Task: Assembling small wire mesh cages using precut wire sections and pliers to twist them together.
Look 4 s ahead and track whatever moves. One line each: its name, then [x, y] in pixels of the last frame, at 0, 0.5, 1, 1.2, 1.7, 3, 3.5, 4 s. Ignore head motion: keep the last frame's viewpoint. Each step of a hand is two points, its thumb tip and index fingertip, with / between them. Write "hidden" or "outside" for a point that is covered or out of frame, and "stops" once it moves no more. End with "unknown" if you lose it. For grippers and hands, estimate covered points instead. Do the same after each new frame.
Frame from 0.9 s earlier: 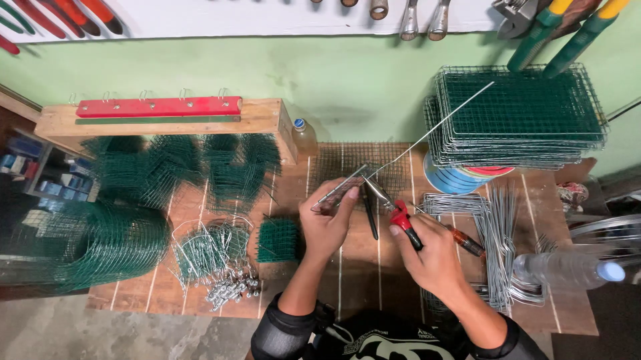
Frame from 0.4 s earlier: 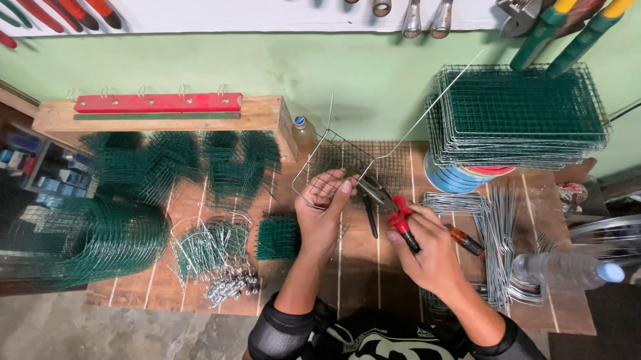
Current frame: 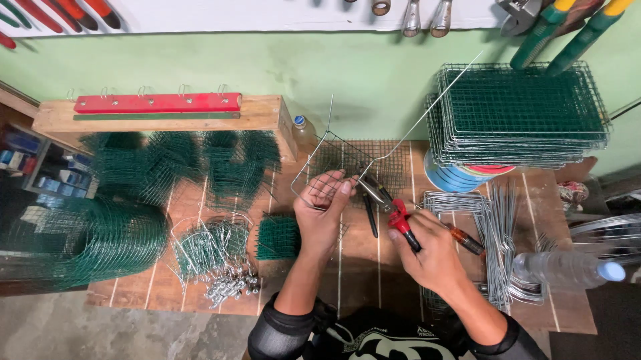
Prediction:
red and black handled pliers: [395, 212] [395, 212] [398, 219] [398, 213] [410, 215] [407, 216] [401, 220] [399, 219]
wire-framed mesh panel with long rod: [333, 172] [332, 172] [347, 192] [335, 182] [357, 190] [348, 188] [350, 195] [343, 196]
left hand: [347, 184]/[342, 173] [347, 186]/[342, 173] [354, 190]/[351, 180] [349, 190]/[346, 180] [360, 214]/[359, 195] [364, 202]/[358, 191] [364, 201]/[364, 194] [362, 198]/[359, 189]
right hand: [395, 233]/[397, 229] [392, 232]/[396, 228] [397, 239]/[404, 236] [396, 233]/[402, 227] [409, 225]/[419, 219] [399, 229]/[409, 221] [398, 237]/[402, 223] [399, 241]/[402, 236]

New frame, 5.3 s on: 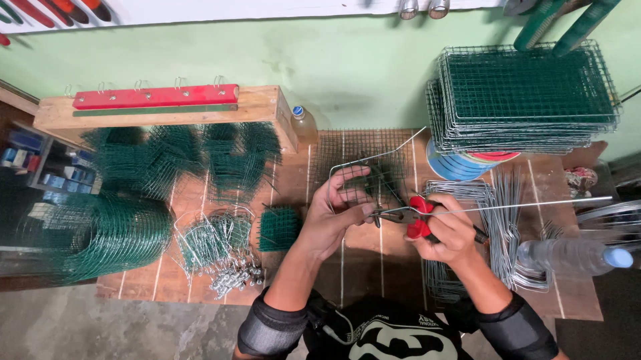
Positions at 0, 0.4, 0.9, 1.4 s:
red and black handled pliers: [414, 217] [411, 216] [432, 174] [425, 168]
wire-framed mesh panel with long rod: [365, 189] [356, 183] [357, 173] [375, 203]
left hand: [370, 210]/[365, 170] [365, 203]/[357, 166] [368, 194]/[359, 172] [364, 191]/[366, 175]
right hand: [405, 226]/[422, 217] [398, 238]/[416, 222] [418, 208]/[436, 218] [406, 204]/[414, 195]

